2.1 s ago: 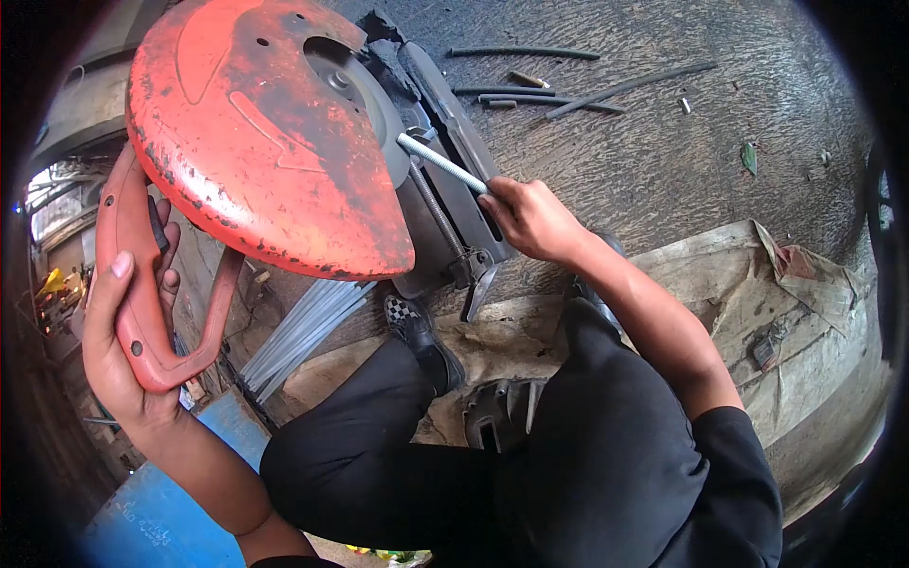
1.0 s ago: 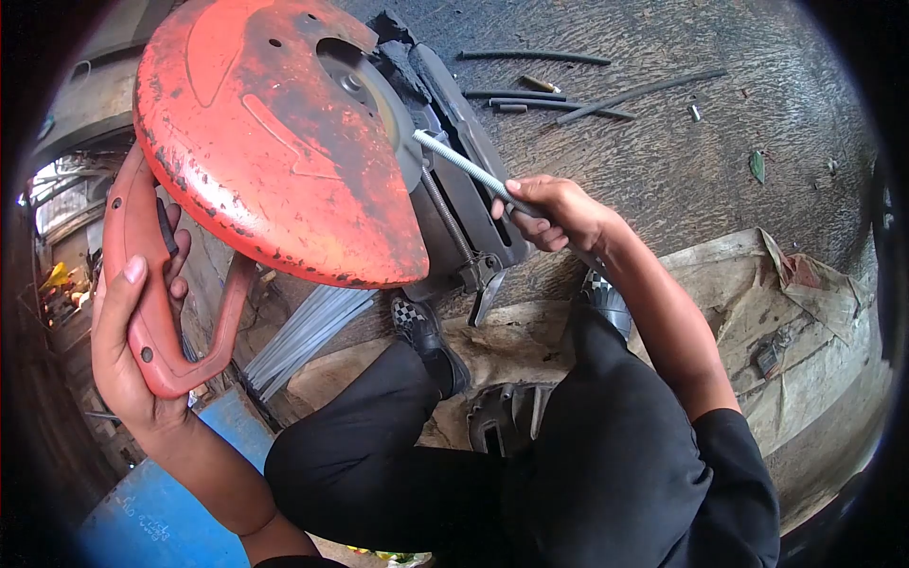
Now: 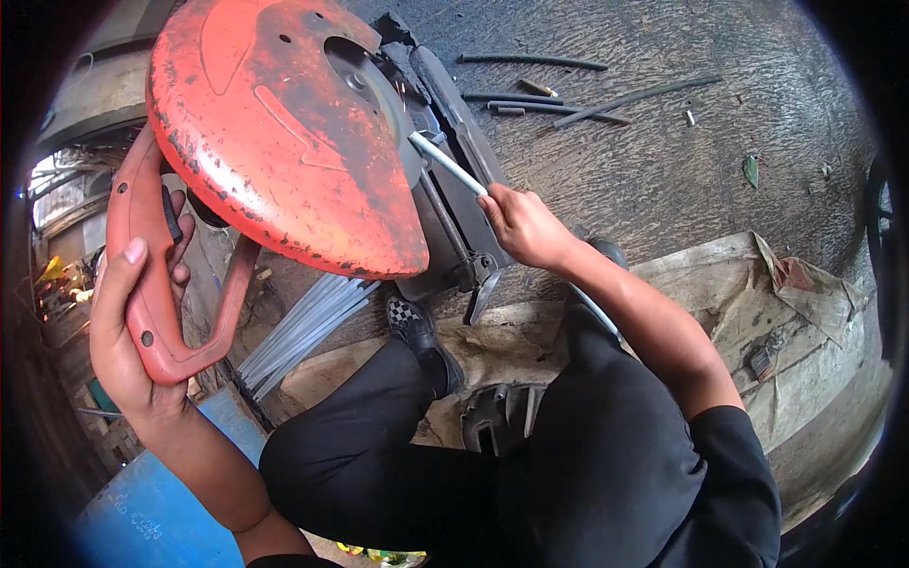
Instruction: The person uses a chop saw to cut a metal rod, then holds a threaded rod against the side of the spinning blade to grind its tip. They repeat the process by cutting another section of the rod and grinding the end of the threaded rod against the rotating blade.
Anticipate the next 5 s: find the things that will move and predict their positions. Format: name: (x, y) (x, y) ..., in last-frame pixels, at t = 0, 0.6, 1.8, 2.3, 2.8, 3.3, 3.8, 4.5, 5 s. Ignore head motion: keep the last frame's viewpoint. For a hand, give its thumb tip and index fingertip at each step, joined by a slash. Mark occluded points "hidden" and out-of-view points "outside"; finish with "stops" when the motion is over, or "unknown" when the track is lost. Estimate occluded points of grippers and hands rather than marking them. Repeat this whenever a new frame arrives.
grey threaded metal rod: (525, 233) (535, 213) (527, 230) (530, 213) (524, 227) (526, 232) (526, 226) (535, 225) (524, 234)
right hand: (480, 202)/(495, 211) (500, 190)/(507, 192) (480, 198)/(491, 208) (498, 191)/(496, 194) (498, 193)/(483, 225) (488, 208)/(493, 218) (495, 210)/(498, 198) (510, 192)/(491, 218) (484, 206)/(478, 219)

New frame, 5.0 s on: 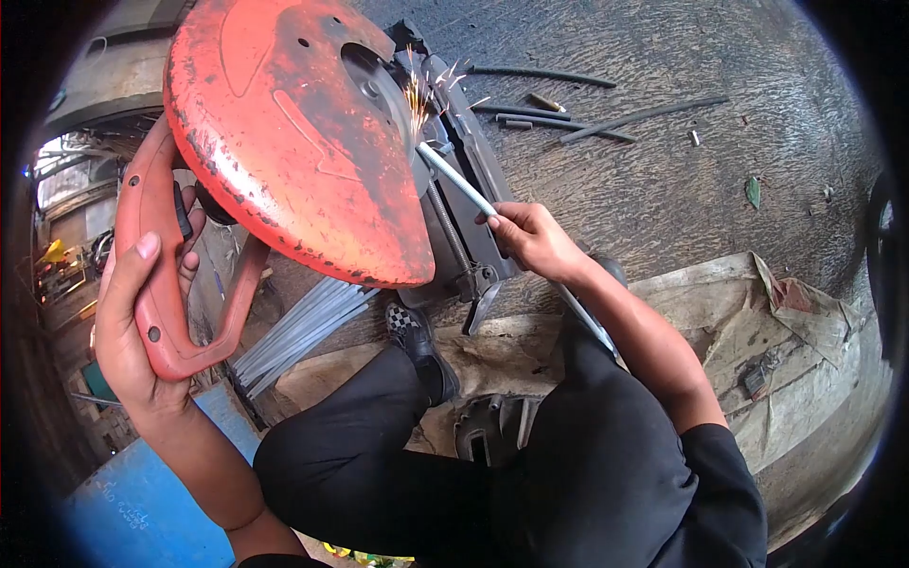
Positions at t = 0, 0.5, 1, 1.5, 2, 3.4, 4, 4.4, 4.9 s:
grey threaded metal rod: (527, 248) (527, 242) (532, 240) (524, 242) (525, 235) (519, 238) (567, 155) (574, 138) (577, 119)
left hand: (144, 234)/(156, 197) (141, 229)/(154, 196) (148, 227)/(159, 195) (145, 237)/(160, 193) (145, 226)/(155, 192) (145, 227)/(155, 192) (150, 237)/(161, 201) (147, 244)/(162, 217) (144, 242)/(156, 221)
right hand: (489, 219)/(482, 231) (494, 222)/(491, 203) (506, 210)/(488, 223) (493, 222)/(494, 220) (497, 224)/(496, 195) (492, 226)/(495, 203) (517, 155)/(547, 162) (516, 146)/(529, 143) (516, 131)/(536, 128)

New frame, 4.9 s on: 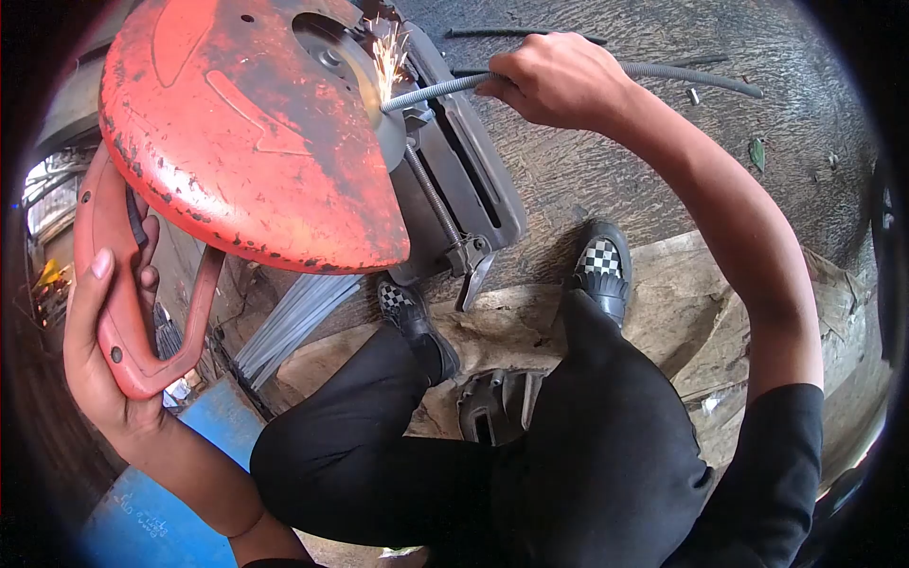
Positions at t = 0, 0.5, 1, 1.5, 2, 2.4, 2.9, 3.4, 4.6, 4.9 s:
grey threaded metal rod: (565, 71) (578, 83) (561, 46) (568, 59) (574, 51) (569, 51) (574, 77) (593, 212) (576, 172) (578, 127)
red chop saw: (263, 135) (265, 135) (262, 134) (261, 130) (249, 119) (250, 117) (253, 120) (216, 132) (222, 133) (251, 132)
left hand: (101, 259)/(116, 233) (107, 256)/(123, 228) (102, 258)/(116, 229) (96, 260)/(115, 229) (104, 258)/(115, 206) (99, 257)/(112, 202) (98, 259)/(115, 205) (86, 259)/(109, 200) (94, 257)/(113, 199) (110, 259)/(127, 210)
right hand: (496, 88)/(520, 83) (499, 102)/(527, 92) (496, 76)/(527, 71) (496, 87)/(520, 82) (502, 79)/(531, 73) (493, 83)/(522, 71) (512, 111)/(539, 103) (592, 194)/(578, 227) (543, 147)/(544, 176) (516, 112)/(532, 137)

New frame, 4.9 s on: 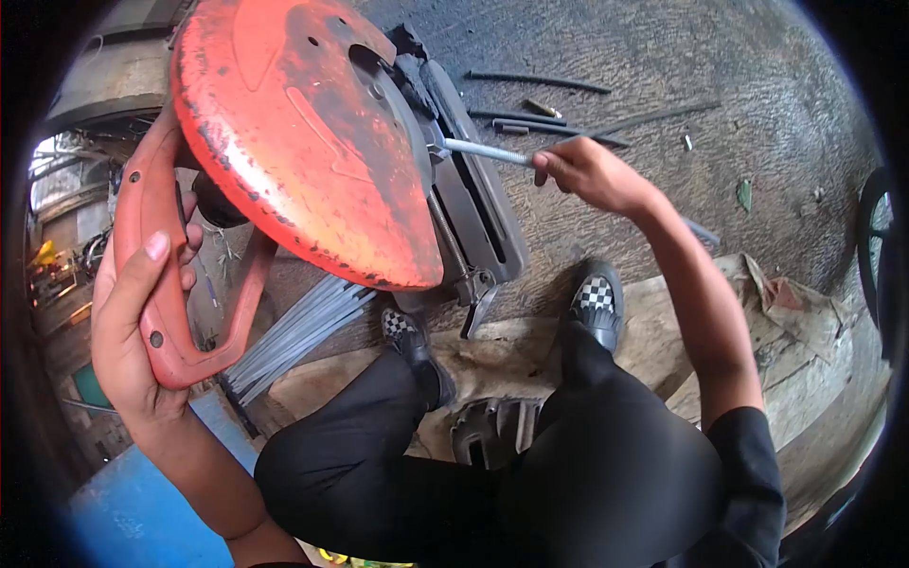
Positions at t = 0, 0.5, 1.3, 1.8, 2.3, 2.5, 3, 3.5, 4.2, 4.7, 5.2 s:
grey threaded metal rod: (585, 176) (575, 152) (581, 129) (546, 92) (539, 95) (541, 96) (540, 87) (663, 275) hidden hidden hidden
red chop saw: (311, 151) (305, 149) (303, 150) (302, 151) (302, 151) (302, 150) (309, 144) (294, 178) hidden hidden hidden
right hand: (534, 160)/(544, 182) (502, 148)/(523, 160) (505, 136)/(523, 133) (518, 116)/(525, 114) (505, 122)/(514, 118) (508, 124)/(519, 120) (501, 111)/(507, 104) (638, 245)/(585, 244) unknown

